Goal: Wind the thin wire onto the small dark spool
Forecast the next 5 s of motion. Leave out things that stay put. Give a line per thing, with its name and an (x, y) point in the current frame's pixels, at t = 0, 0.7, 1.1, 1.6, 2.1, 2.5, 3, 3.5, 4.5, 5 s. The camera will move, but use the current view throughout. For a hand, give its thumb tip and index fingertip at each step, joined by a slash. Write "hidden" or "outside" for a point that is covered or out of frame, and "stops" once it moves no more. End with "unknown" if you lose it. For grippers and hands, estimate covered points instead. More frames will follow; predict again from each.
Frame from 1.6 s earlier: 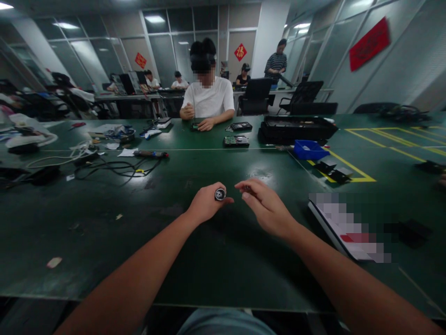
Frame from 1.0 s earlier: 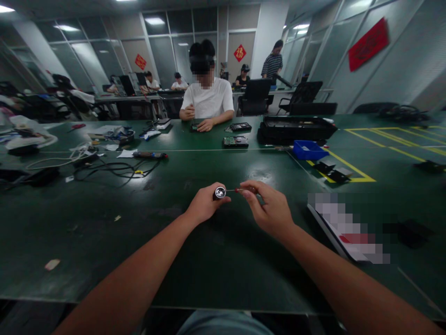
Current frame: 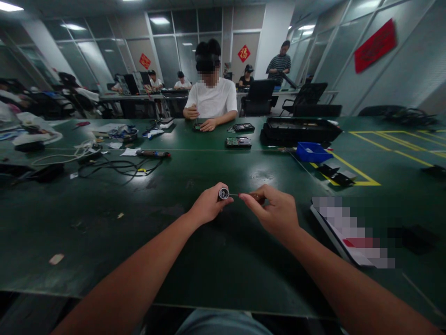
thin metal tool with red handle: (242, 195) (244, 190) (246, 187) (242, 195) (243, 190) (245, 188) (241, 194) (240, 194) (243, 190) (240, 193)
right hand: (242, 196)/(251, 201) (254, 185)/(249, 184) (257, 182)/(252, 182) (244, 193)/(247, 196) (253, 186)/(249, 184) (259, 179)/(253, 181) (241, 192)/(251, 201) (245, 193)/(241, 191) (252, 184)/(248, 185) (245, 194)/(239, 192)

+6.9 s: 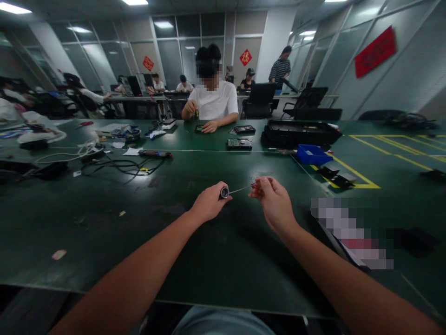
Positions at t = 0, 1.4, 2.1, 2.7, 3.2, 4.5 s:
thin metal tool with red handle: (247, 187) (240, 196) (239, 195) (239, 196) (240, 195) (247, 189)
right hand: (260, 177)/(255, 181) (244, 191)/(258, 210) (240, 195)/(251, 205) (239, 198)/(246, 202) (239, 198)/(242, 197) (260, 177)/(255, 183)

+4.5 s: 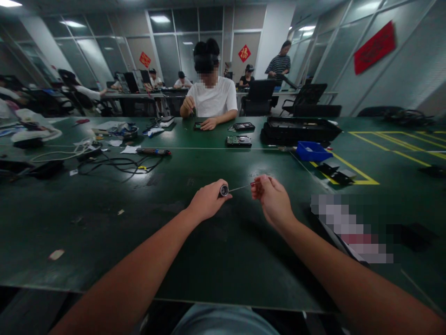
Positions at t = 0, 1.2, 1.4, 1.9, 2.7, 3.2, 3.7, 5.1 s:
right hand: (261, 174)/(255, 180) (251, 184)/(247, 182) (259, 175)/(253, 179) (256, 179)/(251, 180) (245, 187)/(241, 184) (263, 173)/(259, 176) (257, 179)/(252, 178) (264, 174)/(256, 180)

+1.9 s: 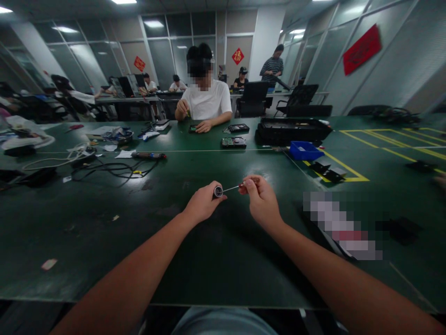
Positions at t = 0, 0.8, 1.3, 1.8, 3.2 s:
right hand: (247, 180)/(244, 181) (237, 188)/(233, 185) (254, 174)/(251, 177) (248, 179)/(244, 179) (256, 174)/(249, 180)

